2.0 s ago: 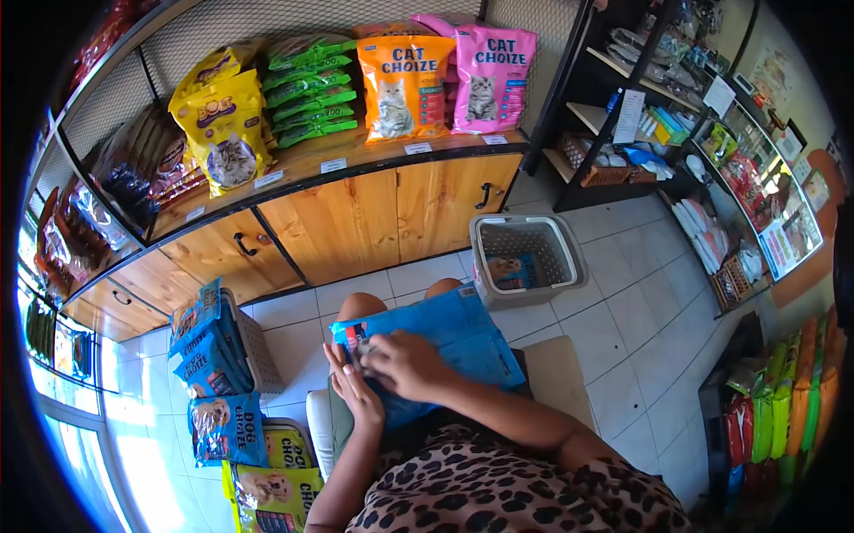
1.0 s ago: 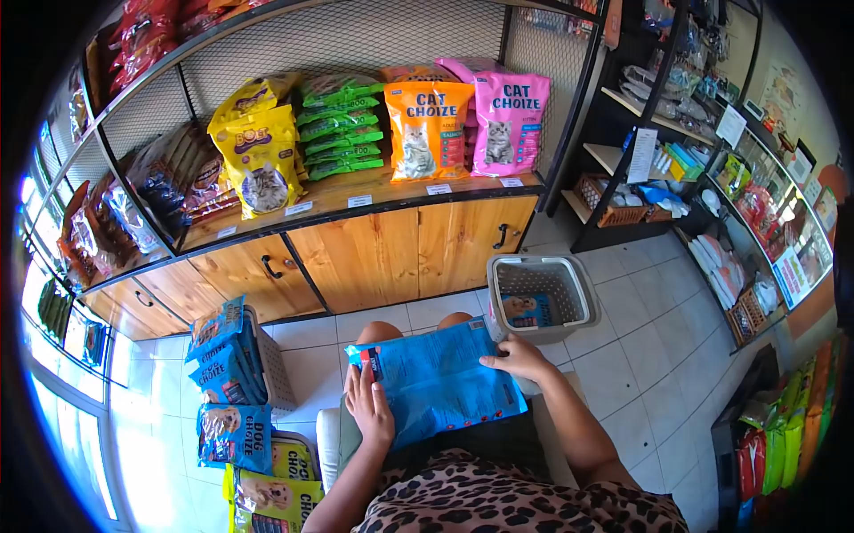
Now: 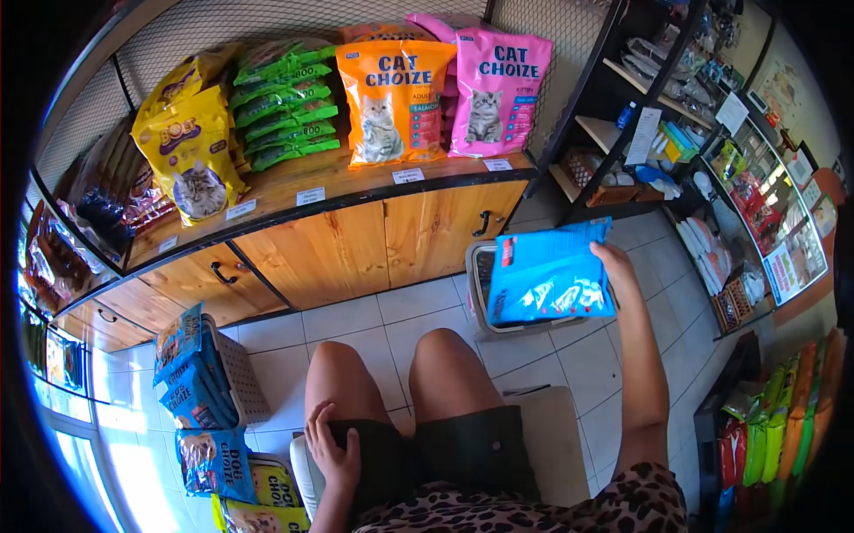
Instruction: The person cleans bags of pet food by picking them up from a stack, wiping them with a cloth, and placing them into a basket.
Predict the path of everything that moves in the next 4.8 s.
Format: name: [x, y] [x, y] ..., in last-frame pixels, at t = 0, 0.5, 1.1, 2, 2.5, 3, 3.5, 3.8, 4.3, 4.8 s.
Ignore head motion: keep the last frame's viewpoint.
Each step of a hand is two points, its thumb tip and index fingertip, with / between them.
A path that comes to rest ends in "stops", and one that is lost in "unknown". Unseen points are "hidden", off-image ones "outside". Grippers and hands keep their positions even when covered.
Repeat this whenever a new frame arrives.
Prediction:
blue dog food bag: [550, 274] [504, 306] [506, 325] stops
grey wiping cloth: hidden [498, 307] [399, 313] [400, 337] [411, 322] [407, 320] [400, 344] [397, 343] [390, 341] [388, 336]
right hand: [592, 246]/[589, 258] [497, 289]/[503, 289] [420, 293]/[418, 298] [418, 297]/[417, 301] [462, 252]/[458, 259] [446, 277]/[444, 282] [403, 313]/[402, 313] [402, 318]/[399, 309] stops

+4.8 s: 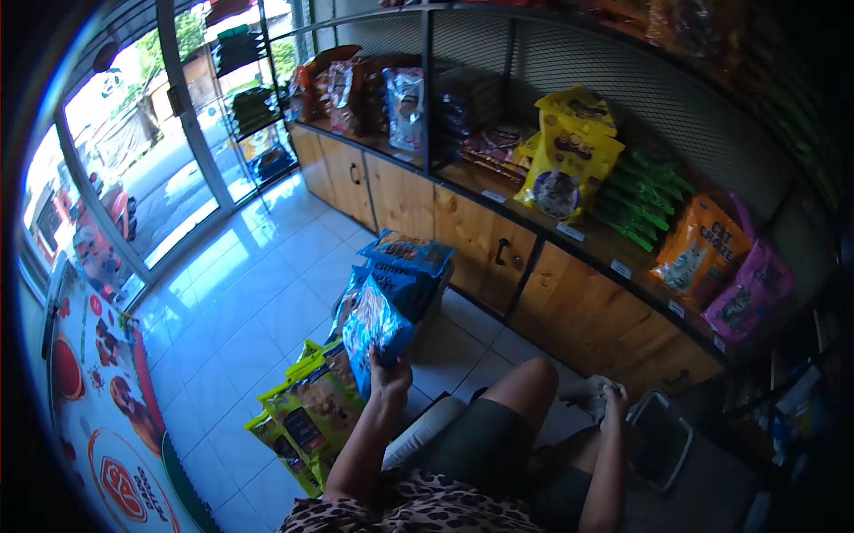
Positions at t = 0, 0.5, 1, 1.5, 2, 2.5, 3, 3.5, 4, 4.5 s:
blue dog food bag: [375, 333] [552, 408] [574, 449] [582, 450] [578, 449] [585, 452] [595, 453] [583, 452] [564, 444] [570, 438]
grey wiping cloth: [587, 394] [679, 434] [647, 463] [612, 450] [627, 448] [631, 413] [632, 425] [625, 412] [581, 429] [520, 427]
left hand: [371, 346]/[384, 346] [489, 415]/[503, 413] [541, 412]/[537, 385] [572, 444]/[587, 418] [569, 443]/[584, 415] [579, 446]/[591, 416] [583, 425]/[585, 393] [562, 402]/[559, 376] [558, 379]/[550, 373] [548, 371]/[547, 374]
right hand: [607, 388]/[608, 383] [684, 450]/[687, 432] [651, 469]/[656, 450] [601, 461]/[610, 451] [617, 455]/[626, 446] [625, 417]/[635, 411] [624, 426]/[632, 420] [621, 413]/[625, 409] [581, 430]/[596, 410] [530, 430]/[532, 414]

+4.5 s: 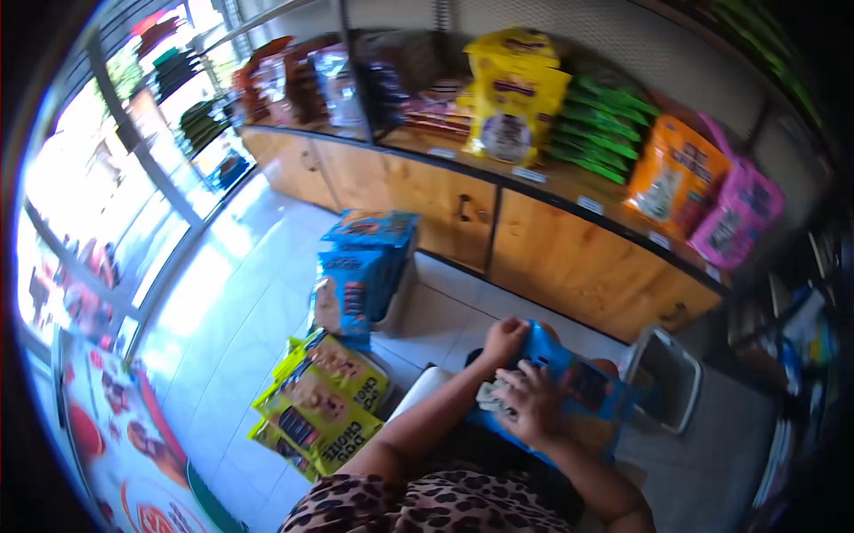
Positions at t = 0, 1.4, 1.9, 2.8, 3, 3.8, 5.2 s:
grey wiping cloth: [499, 393] [465, 438] [500, 423] [617, 404] [579, 482] [586, 492] [533, 432]
left hand: [525, 326]/[526, 329] [524, 330]/[519, 320] [519, 330]/[512, 316] [574, 404]/[588, 377] [575, 406]/[590, 379] [575, 407]/[588, 380] [526, 347]/[523, 327]
right hand: [511, 395]/[508, 377] [478, 437]/[480, 425] [515, 432]/[520, 421] [609, 413]/[619, 406] [575, 489]/[583, 478] [585, 491]/[593, 480] [540, 423]/[549, 413]

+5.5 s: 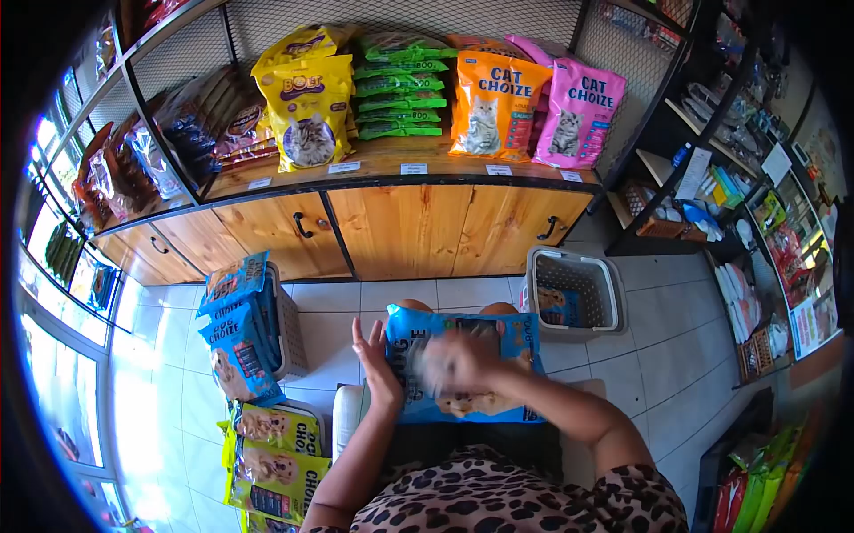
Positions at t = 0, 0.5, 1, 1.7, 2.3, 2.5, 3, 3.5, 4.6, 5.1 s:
grey wiping cloth: [427, 365] [408, 362] [383, 384] [410, 342] [582, 352] [482, 351] [534, 313] [547, 302] [402, 333] [396, 343]
left hand: [352, 345]/[361, 319] [358, 336]/[361, 323] [339, 337]/[372, 319] [345, 337]/[372, 317] [443, 365]/[427, 333] [452, 370]/[441, 339] [455, 370]/[444, 337] [451, 371]/[437, 338] [398, 333]/[395, 322] [411, 365]/[408, 345]
right hand: [436, 375]/[434, 360] [406, 372]/[403, 359] [384, 384]/[376, 374] [405, 364]/[405, 353] [595, 351]/[600, 334] [498, 360]/[497, 328] [525, 331]/[528, 325] [536, 316]/[537, 312] [444, 333]/[442, 320] [443, 333]/[442, 313]

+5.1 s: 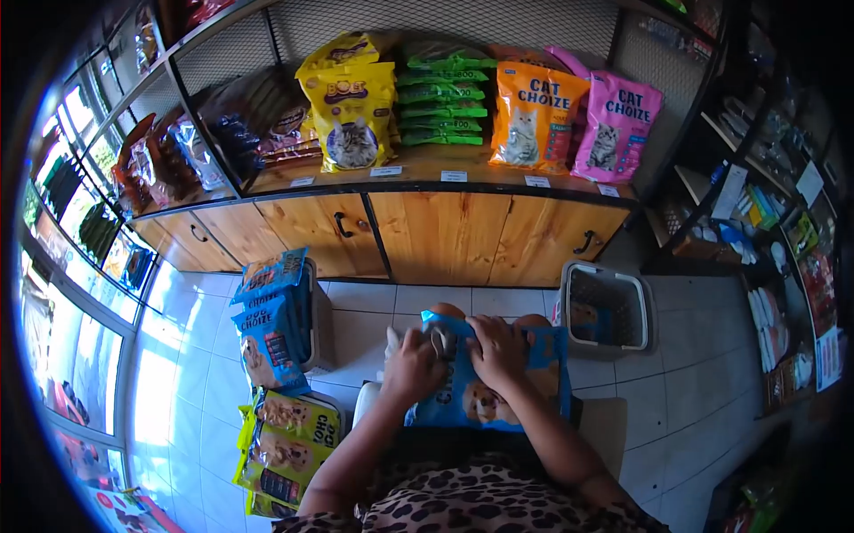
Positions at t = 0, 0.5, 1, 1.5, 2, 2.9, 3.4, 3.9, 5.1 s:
blue dog food bag: [488, 374] [487, 378] [487, 374] [474, 373] [466, 369] [481, 376] [489, 373] [484, 372] [508, 341]
grey wiping cloth: [424, 344] [453, 322] [403, 375] [470, 363] [402, 357] [511, 322] [446, 317] [554, 378] [602, 390]
left hand: [437, 366]/[436, 347] [447, 337]/[445, 321] [400, 378]/[405, 376] [439, 372]/[414, 345] [410, 373]/[390, 345] [383, 370]/[387, 348] [374, 361]/[395, 340] [414, 361]/[406, 341] [416, 381]/[424, 377]
right hand: [471, 338]/[472, 318] [468, 341]/[470, 321] [453, 358]/[458, 323] [466, 380]/[462, 355] [411, 372]/[399, 360] [523, 329]/[515, 323] [449, 329]/[445, 324] [552, 400]/[548, 400] [592, 382]/[601, 375]

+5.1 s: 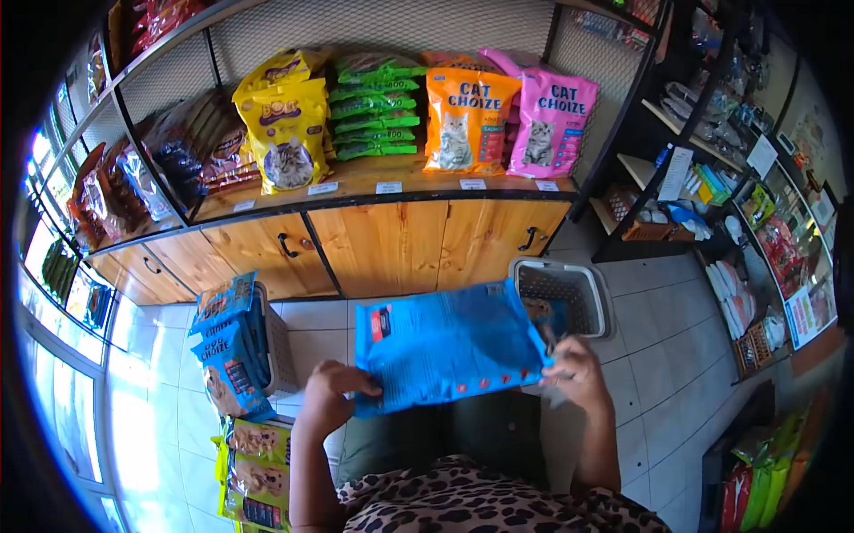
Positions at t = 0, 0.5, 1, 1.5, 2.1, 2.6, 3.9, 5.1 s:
blue dog food bag: [450, 346] [443, 372] [448, 367] [444, 369] [440, 370] hidden [424, 375] [438, 372]
grey wiping cloth: [555, 384] [472, 350] [480, 333] [489, 324] [447, 325] [507, 405] [441, 328] [365, 318]
left hand: [366, 394]/[372, 390] [440, 378]/[444, 349] [446, 372]/[432, 341] unknown
right hand: [544, 377]/[551, 369] [478, 353]/[480, 326] [478, 314]/[482, 311] [488, 317]/[485, 308] [467, 335]/[467, 325] [522, 416]/[525, 411] [484, 338]/[451, 316] [442, 331]/[443, 319]

